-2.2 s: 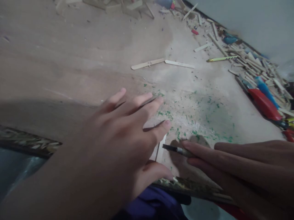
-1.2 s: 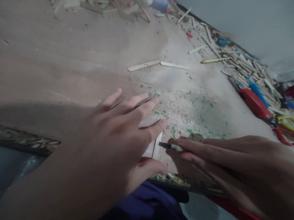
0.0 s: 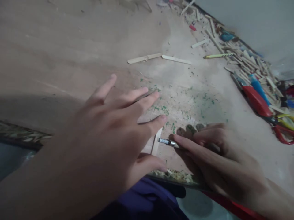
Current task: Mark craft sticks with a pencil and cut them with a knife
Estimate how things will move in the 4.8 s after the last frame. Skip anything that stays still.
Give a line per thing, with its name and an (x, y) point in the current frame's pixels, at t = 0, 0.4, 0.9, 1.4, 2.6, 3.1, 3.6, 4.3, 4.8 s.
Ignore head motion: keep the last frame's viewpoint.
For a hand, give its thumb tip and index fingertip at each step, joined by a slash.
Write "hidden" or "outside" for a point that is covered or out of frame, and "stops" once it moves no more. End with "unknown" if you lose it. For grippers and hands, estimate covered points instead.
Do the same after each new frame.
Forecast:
small wooden-handled carving knife: (172, 143) (173, 144) (172, 144) (172, 143) hidden (193, 151) (211, 169) (188, 150) (183, 148)
wooden craft stick: (156, 143) (156, 143) (156, 143) (155, 143) (156, 142) (156, 108) (164, 138) (167, 144) (165, 145)
left hand: (169, 154)/(164, 121) (172, 155)/(166, 121) (173, 156)/(165, 121) (172, 158)/(165, 121) (168, 157)/(165, 121) (142, 121)/(165, 122) (155, 119)/(146, 132) (141, 137)/(147, 150) (138, 146)/(149, 153)
right hand: (186, 149)/(174, 138) (185, 149)/(175, 145) (188, 151)/(174, 141) (188, 148)/(171, 144) unknown

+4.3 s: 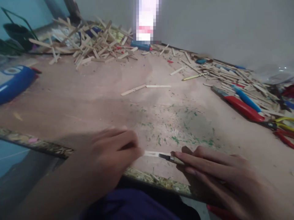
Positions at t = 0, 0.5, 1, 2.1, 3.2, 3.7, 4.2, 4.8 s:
small wooden-handled carving knife: (172, 159) (170, 158) (171, 156) (166, 154) (164, 157) (162, 152) (162, 155) (158, 154)
wooden craft stick: (153, 154) (152, 155) (154, 155) (150, 155) (148, 155) (150, 147) (148, 148) (149, 150)
left hand: (131, 149)/(138, 160) (130, 156)/(141, 163) (142, 183)/(140, 165) (137, 167)/(138, 170) (140, 168)/(137, 168) (141, 169)/(135, 172) (141, 158)/(152, 153) (152, 168)/(158, 135)
right hand: (191, 165)/(169, 158) (192, 164)/(167, 154) (189, 162)/(169, 156) (183, 157)/(167, 154) (176, 157)/(167, 153) (175, 157)/(165, 151) (178, 158)/(164, 152) (174, 158)/(161, 152)

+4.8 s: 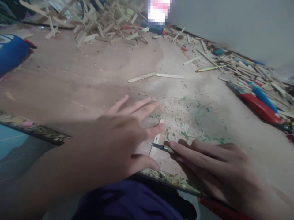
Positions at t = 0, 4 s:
left hand: (157, 162)/(166, 127) (152, 169)/(146, 157)

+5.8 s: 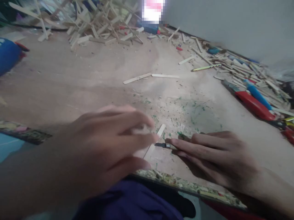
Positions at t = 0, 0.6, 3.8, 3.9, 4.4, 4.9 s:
small wooden-handled carving knife: (168, 145) hidden hidden (179, 124) (168, 124) (173, 131)
wooden craft stick: (154, 144) (154, 145) hidden (139, 129) (148, 136) (156, 136)
left hand: (151, 154)/(157, 146) (148, 164)/(164, 127) unknown

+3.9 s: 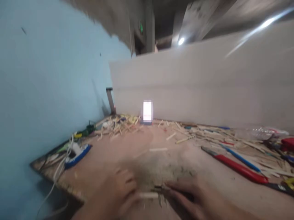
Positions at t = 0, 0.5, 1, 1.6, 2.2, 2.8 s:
small wooden-handled carving knife: (164, 187) (165, 191) (169, 197) (167, 203) (166, 204) (164, 205)
wooden craft stick: (146, 196) (148, 198) (158, 202) (154, 203) (156, 206) (153, 204)
left hand: (140, 192)/(134, 195) (149, 219)/outside (149, 193)/(149, 204) outside/(147, 214) outside/(148, 215) outside
right hand: (168, 189)/(169, 200) (173, 196)/(169, 200) (178, 196)/(169, 197) (175, 206)/(167, 202) (173, 209)/(165, 202) (173, 212)/(163, 203)

